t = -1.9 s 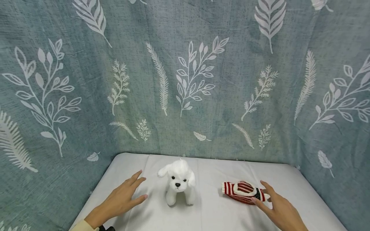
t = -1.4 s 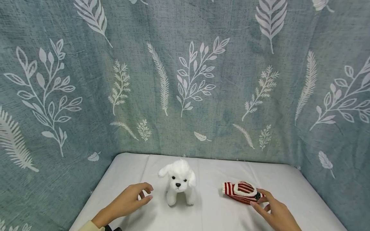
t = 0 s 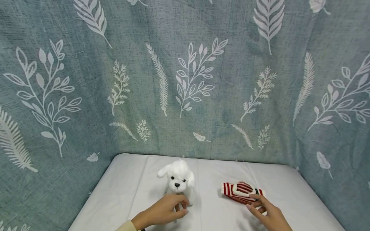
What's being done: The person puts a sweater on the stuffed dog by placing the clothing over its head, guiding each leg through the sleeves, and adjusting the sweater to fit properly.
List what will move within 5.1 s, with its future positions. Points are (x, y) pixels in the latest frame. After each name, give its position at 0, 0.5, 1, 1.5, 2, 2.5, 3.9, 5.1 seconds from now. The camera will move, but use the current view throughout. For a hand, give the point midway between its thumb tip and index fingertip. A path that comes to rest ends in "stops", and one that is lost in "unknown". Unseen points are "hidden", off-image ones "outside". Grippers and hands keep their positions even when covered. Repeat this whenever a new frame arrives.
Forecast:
left hand: (193, 204) (210, 205) (221, 201) (226, 194) (235, 189) (239, 187) (242, 191) (241, 188)
right hand: (249, 196) (248, 196) (250, 196) (253, 195) (255, 192) (254, 190) (250, 192) (250, 190)

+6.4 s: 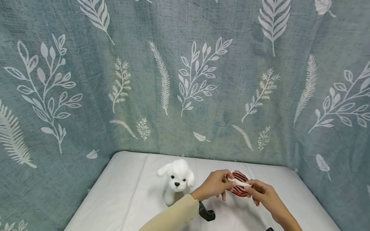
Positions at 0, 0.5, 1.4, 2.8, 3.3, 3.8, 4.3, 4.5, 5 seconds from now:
red and white striped sweater: (239, 184) (236, 179) (225, 172) (205, 164) (198, 162) (189, 163) (183, 165) (181, 166) (180, 169)
left hand: (238, 180) (235, 176) (223, 170) (202, 162) (195, 161) (187, 161) (182, 160) (180, 161) (177, 162)
right hand: (246, 182) (244, 179) (232, 173) (212, 166) (206, 165) (197, 164) (192, 164) stops

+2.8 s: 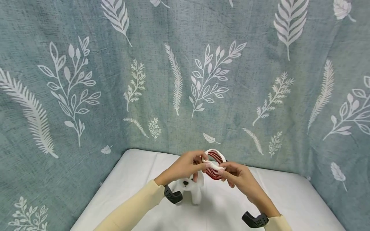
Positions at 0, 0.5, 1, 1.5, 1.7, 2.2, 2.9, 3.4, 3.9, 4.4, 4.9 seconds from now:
red and white striped sweater: (214, 165) (207, 163) (199, 162) (193, 164) (191, 165) (190, 169) (189, 174) (188, 178) stops
left hand: (212, 163) (206, 161) (197, 160) (193, 160) (190, 160) (187, 162) (189, 164) (184, 167) (187, 165) (184, 167) (187, 165)
right hand: (222, 167) (216, 166) (207, 164) (202, 164) (200, 165) (200, 162) (198, 163) (199, 166) (201, 166) (200, 169) (203, 168)

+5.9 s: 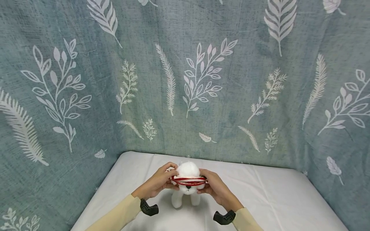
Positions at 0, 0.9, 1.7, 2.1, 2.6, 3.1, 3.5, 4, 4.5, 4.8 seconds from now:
red and white striped sweater: (188, 182) (187, 190) (188, 187) (189, 187) (188, 189) (187, 188) (188, 189) (188, 193) stops
left hand: (183, 169) (186, 175) (181, 176) (185, 172) (186, 175) (183, 177) (184, 176) (187, 178) stops
right hand: (200, 169) (197, 176) (201, 174) (202, 172) (198, 174) (198, 175) (199, 175) (198, 177) (198, 175) (199, 178)

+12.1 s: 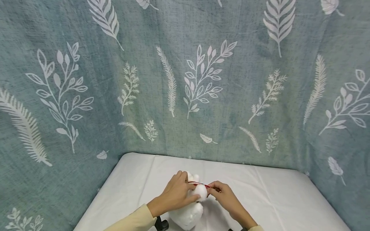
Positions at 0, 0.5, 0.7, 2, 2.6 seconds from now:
red and white striped sweater: (200, 185) (201, 191) (200, 190) (201, 194) (201, 196)
right hand: (210, 185) (208, 188) (211, 186) (210, 187) (211, 194)

